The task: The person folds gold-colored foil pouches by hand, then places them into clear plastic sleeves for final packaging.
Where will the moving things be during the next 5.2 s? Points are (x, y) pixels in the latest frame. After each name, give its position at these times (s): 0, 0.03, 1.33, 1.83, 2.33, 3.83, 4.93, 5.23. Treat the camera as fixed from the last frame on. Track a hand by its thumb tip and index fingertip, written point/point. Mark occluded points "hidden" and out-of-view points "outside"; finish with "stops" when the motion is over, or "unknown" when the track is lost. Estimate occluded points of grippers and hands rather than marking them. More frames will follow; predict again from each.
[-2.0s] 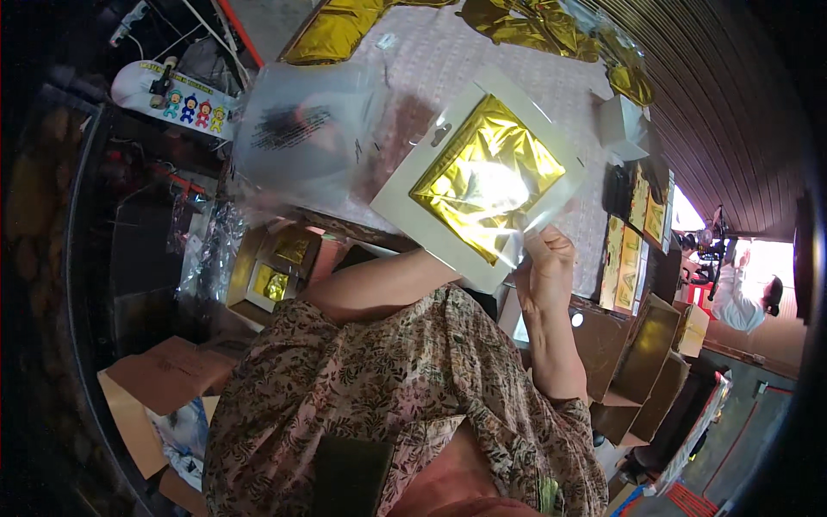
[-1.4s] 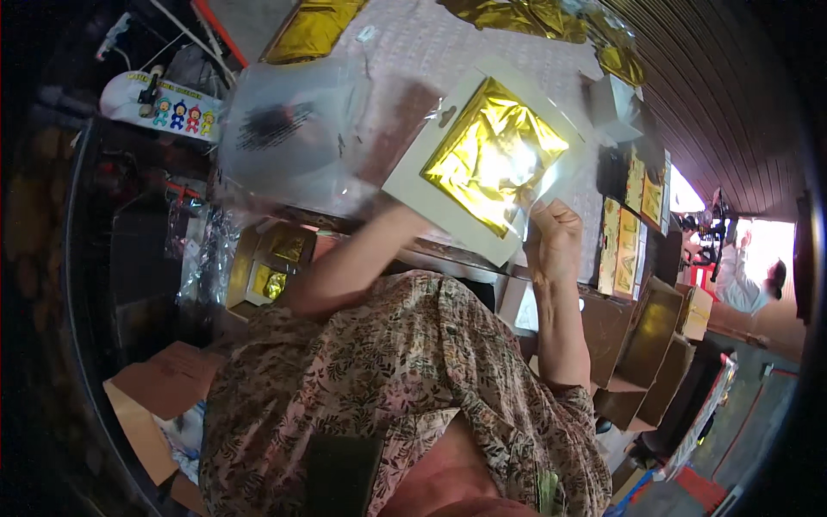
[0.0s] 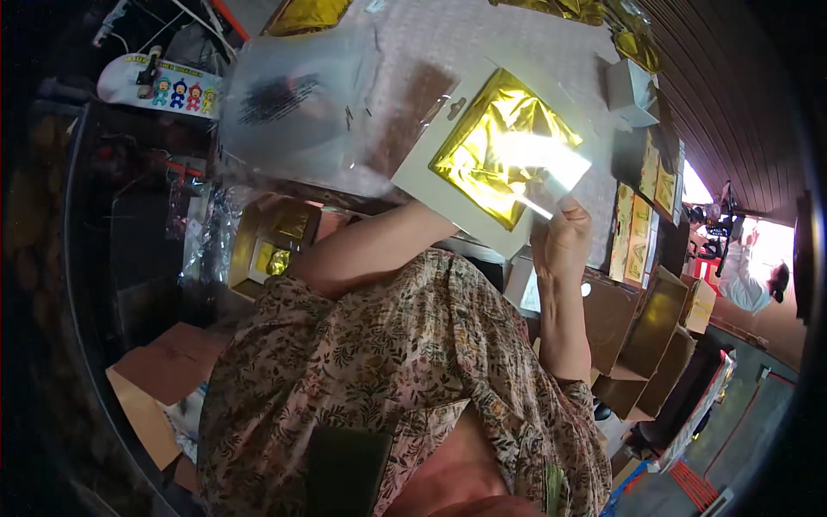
gold foil pouch on a white card in a clear sleeve: (503, 149) (502, 149) (521, 154) (505, 153) (528, 155) (495, 156) (487, 139) (478, 138)
left hand: (457, 102)/(490, 93) (463, 102)/(495, 95) (470, 127)/(475, 82) (464, 119)/(505, 117) (455, 105)/(462, 81) (486, 163)/(508, 165) (474, 74)/(473, 66) (437, 90)/(430, 70)
right hand: (539, 194)/(533, 185) (539, 193)/(533, 185) (547, 193)/(545, 186) (536, 196)/(530, 190) (557, 196)/(551, 188) (529, 198)/(525, 196) (518, 125)/(516, 119) (556, 70)/(553, 68)

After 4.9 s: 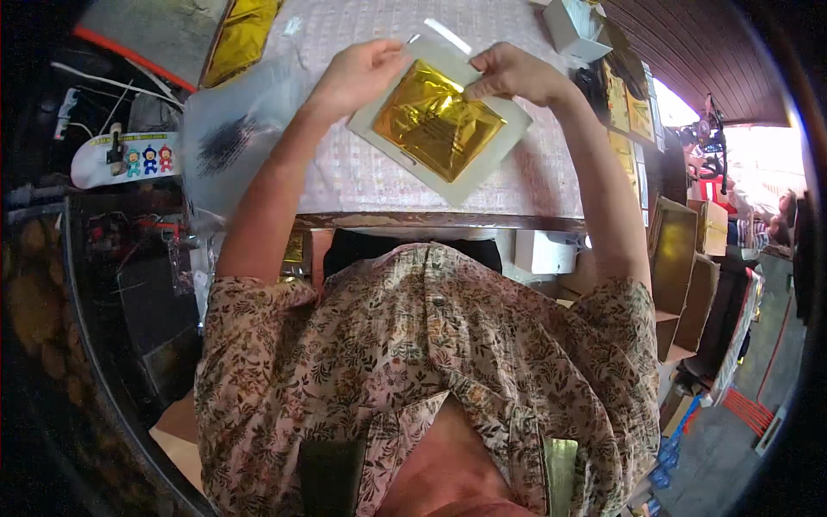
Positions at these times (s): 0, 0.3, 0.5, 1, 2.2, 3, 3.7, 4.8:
gold foil pouch on a white card in a clear sleeve: (438, 119) (431, 121) (422, 121) (429, 126) (437, 109) (453, 115) (456, 123) (451, 109)
left hand: (405, 60)/(405, 52) (376, 85)/(366, 69) (404, 118)/(404, 71) (409, 134)/(413, 83) (415, 39)/(424, 46) (417, 30)/(432, 32) (421, 29)/(442, 27) (408, 19)/(429, 28)
right hand: (464, 96)/(462, 91) (489, 29)/(488, 28) (442, 122)/(456, 75) (447, 148)/(479, 97) (430, 43)/(423, 23) (426, 17)/(432, 16) (437, 35)/(428, 13) outside

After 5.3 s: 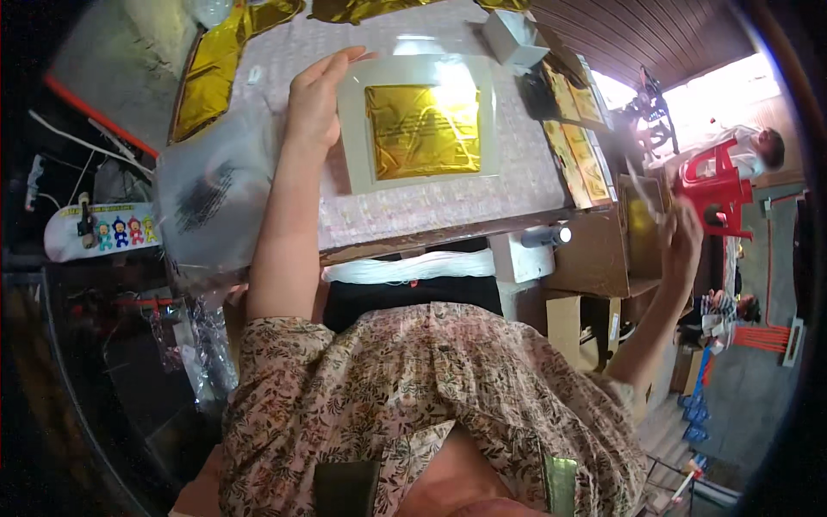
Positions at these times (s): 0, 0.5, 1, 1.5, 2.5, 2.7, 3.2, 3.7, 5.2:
gold foil pouch on a white card in a clear sleeve: (424, 131) (405, 137) (408, 140) (400, 146) (380, 160) (384, 158) (366, 160) (367, 156) (380, 160)
thin translucent plastic straw: hidden hidden hidden hidden hidden hidden (456, 138) (448, 139) (428, 137)
left hand: (344, 54)/(364, 50) (356, 69)/(360, 62) (376, 130)/(356, 95) (370, 134)/(358, 89) (373, 139)/(380, 117) (390, 142)/(388, 123) (429, 170)/(413, 150) (427, 162)/(418, 156) (391, 165)/(401, 135)
right hand: (680, 210)/(672, 202) (575, 335)/(586, 339) (525, 190)/(521, 156) (429, 149)/(449, 110) (523, 31)/(535, 32) (544, 15)/(547, 21) (487, 127)/(481, 131) (469, 145)/(465, 145) (454, 142)/(449, 134)

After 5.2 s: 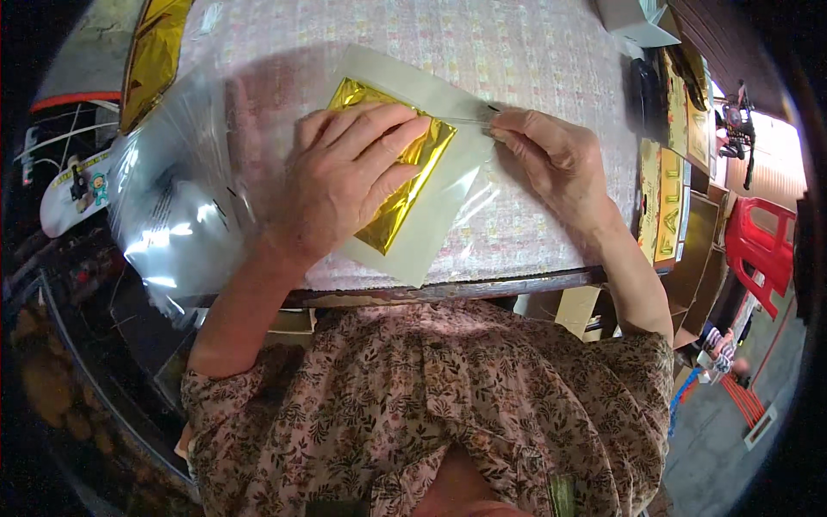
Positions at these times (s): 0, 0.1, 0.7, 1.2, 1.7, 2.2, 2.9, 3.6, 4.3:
gold foil pouch on a white card in a clear sleeve: (381, 162) (381, 161) (379, 160) (379, 162) (380, 159) (378, 156) (385, 152) (362, 124) (439, 165)
thin translucent plastic straw: (465, 121) (465, 122) (541, 118) (438, 178) (441, 174) (439, 167) hidden hidden hidden
left hand: (399, 167)/(420, 123) (402, 170)/(422, 124) (408, 169)/(422, 125) (400, 163)/(424, 121) (406, 160)/(415, 112) (400, 149)/(354, 79) (380, 123)/(339, 73) (448, 18)/(436, 13) (257, 58)/(324, 32)
right hand: (504, 138)/(499, 123) (504, 137)/(499, 122) (571, 152)/(565, 133) (472, 175)/(481, 173) (476, 170)/(483, 169) (468, 168)/(472, 158) (696, 23)/(696, 17) (621, 125)/(608, 94) (566, 46)/(550, 44)

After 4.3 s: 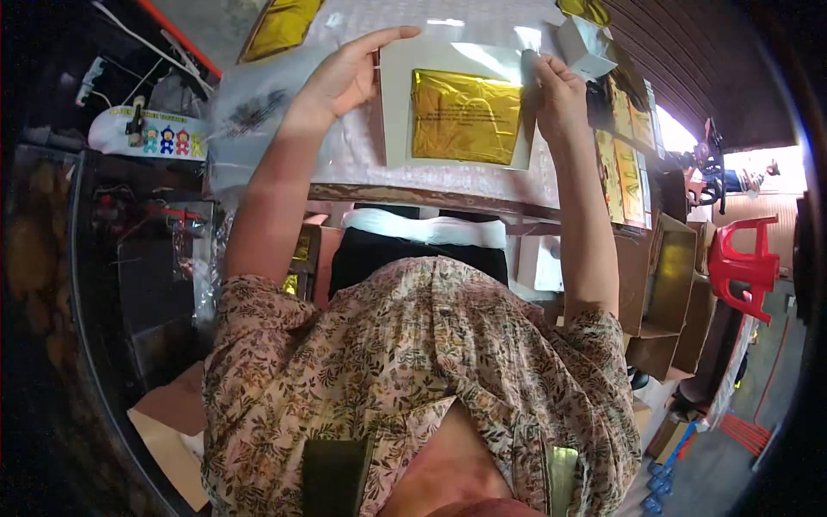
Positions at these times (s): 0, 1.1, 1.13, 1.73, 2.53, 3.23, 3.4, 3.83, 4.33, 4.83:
gold foil pouch on a white card in a clear sleeve: (465, 118) (464, 122) (463, 120) (462, 123) (470, 127) (452, 119) (451, 122) (466, 122) (471, 139) (456, 147)
left hand: (395, 34)/(420, 38) (410, 29)/(440, 36) (412, 29)/(441, 36) (417, 30)/(445, 37) (427, 32)/(454, 40) (406, 29)/(431, 39) (404, 25)/(432, 38) (431, 41)/(443, 40) (435, 39)/(452, 40) (414, 75)/(423, 74)
right hand: (530, 58)/(523, 59) (453, 93)/(453, 58) (447, 98)/(446, 59) (466, 107)/(450, 57) (449, 82)/(438, 36) (503, 87)/(504, 89) (507, 85)/(505, 88) (542, 59)/(531, 57) (543, 78)/(537, 67) (503, 101)/(498, 98)

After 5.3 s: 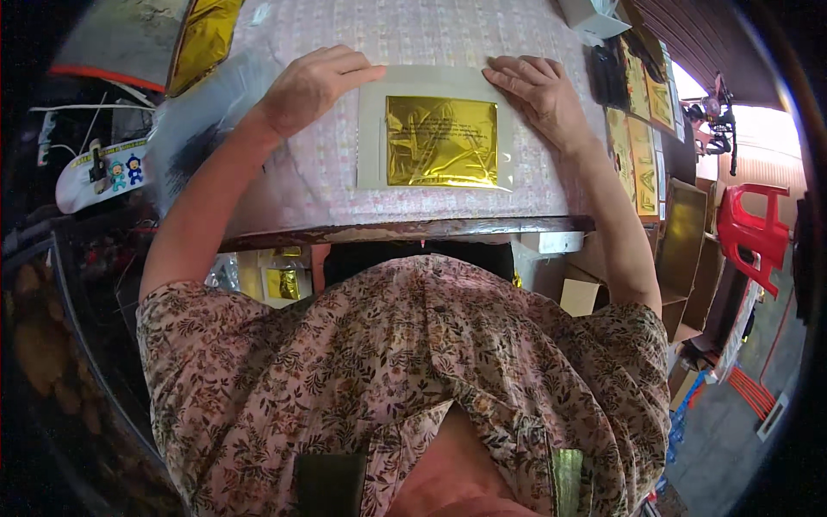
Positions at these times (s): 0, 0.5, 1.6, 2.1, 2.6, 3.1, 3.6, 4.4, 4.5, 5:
gold foil pouch on a white card in a clear sleeve: (442, 141) (437, 133) (437, 127) (418, 132) (226, 311) (283, 287) stops
left hand: (346, 83)/(380, 69) (347, 90)/(380, 68) (458, 75)/(437, 60) (260, 173)/(272, 156) (207, 361)/(203, 348) (287, 312)/(288, 309) (332, 299)/(334, 295) (325, 247)/(326, 245) (313, 251)/(314, 254) (262, 254)/(264, 251)
right hand: (508, 93)/(485, 71) (394, 116)/(412, 67) (511, 71)/(506, 59) (495, 22)/(467, 19) (309, 206)/(301, 188) (471, 232)/(457, 221) (469, 259)/(460, 249) (495, 269)/(494, 260) (493, 267)/(491, 259) (474, 266)/(470, 257)

